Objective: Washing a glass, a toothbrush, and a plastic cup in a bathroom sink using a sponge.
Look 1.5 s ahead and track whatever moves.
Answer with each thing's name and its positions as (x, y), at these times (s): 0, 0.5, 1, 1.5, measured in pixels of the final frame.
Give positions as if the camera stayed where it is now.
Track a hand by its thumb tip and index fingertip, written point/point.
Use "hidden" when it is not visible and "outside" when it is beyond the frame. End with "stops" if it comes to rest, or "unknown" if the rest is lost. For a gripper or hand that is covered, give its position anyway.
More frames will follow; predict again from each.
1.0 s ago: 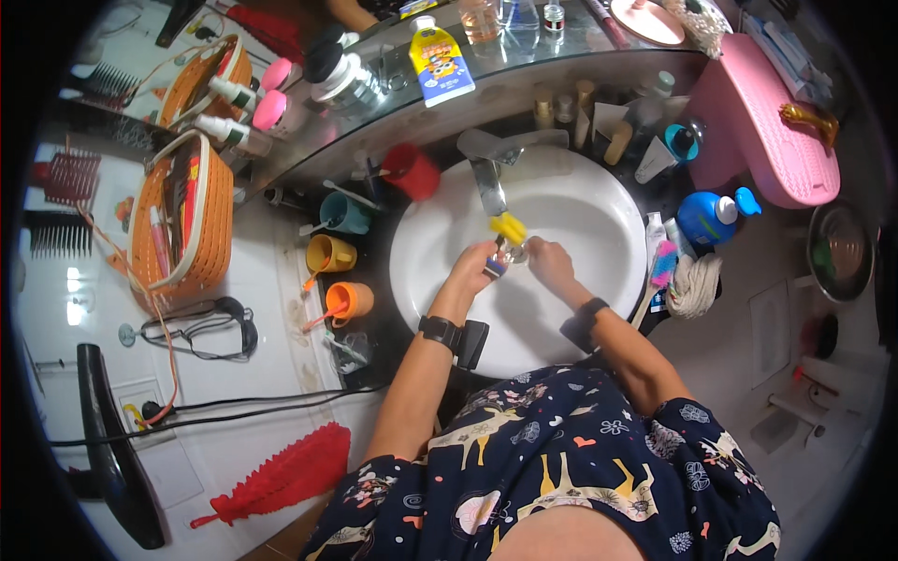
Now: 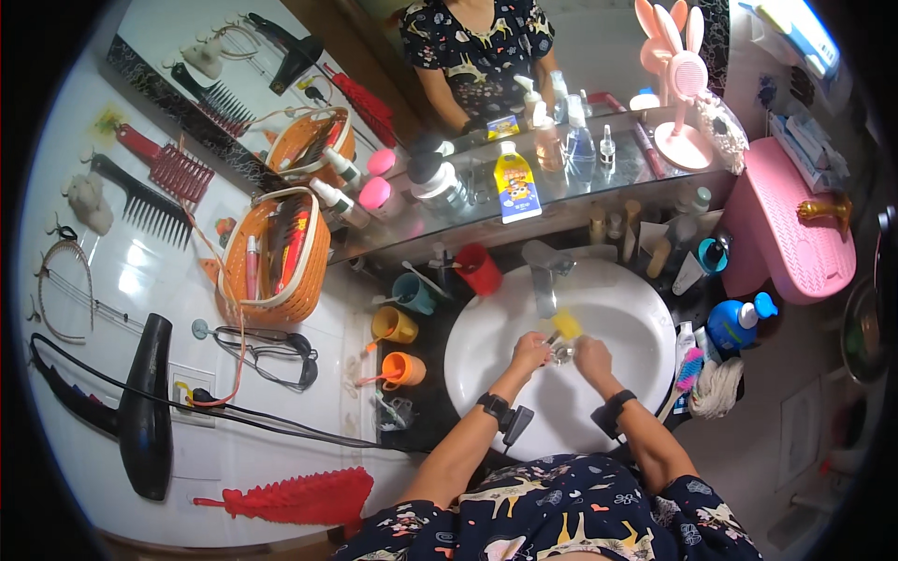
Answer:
yellow sponge brush: (567, 325) (550, 332) (555, 334) (588, 370)
dark toothbrush: (549, 341) (535, 355) (530, 348) (515, 373)
left hand: (548, 346)/(546, 340) (542, 336)/(547, 341) (539, 333)/(550, 335) (516, 391)/(511, 392)
right hand: (577, 347)/(579, 349) (561, 353)/(566, 357) (570, 354)/(572, 359) (597, 385)/(597, 389)

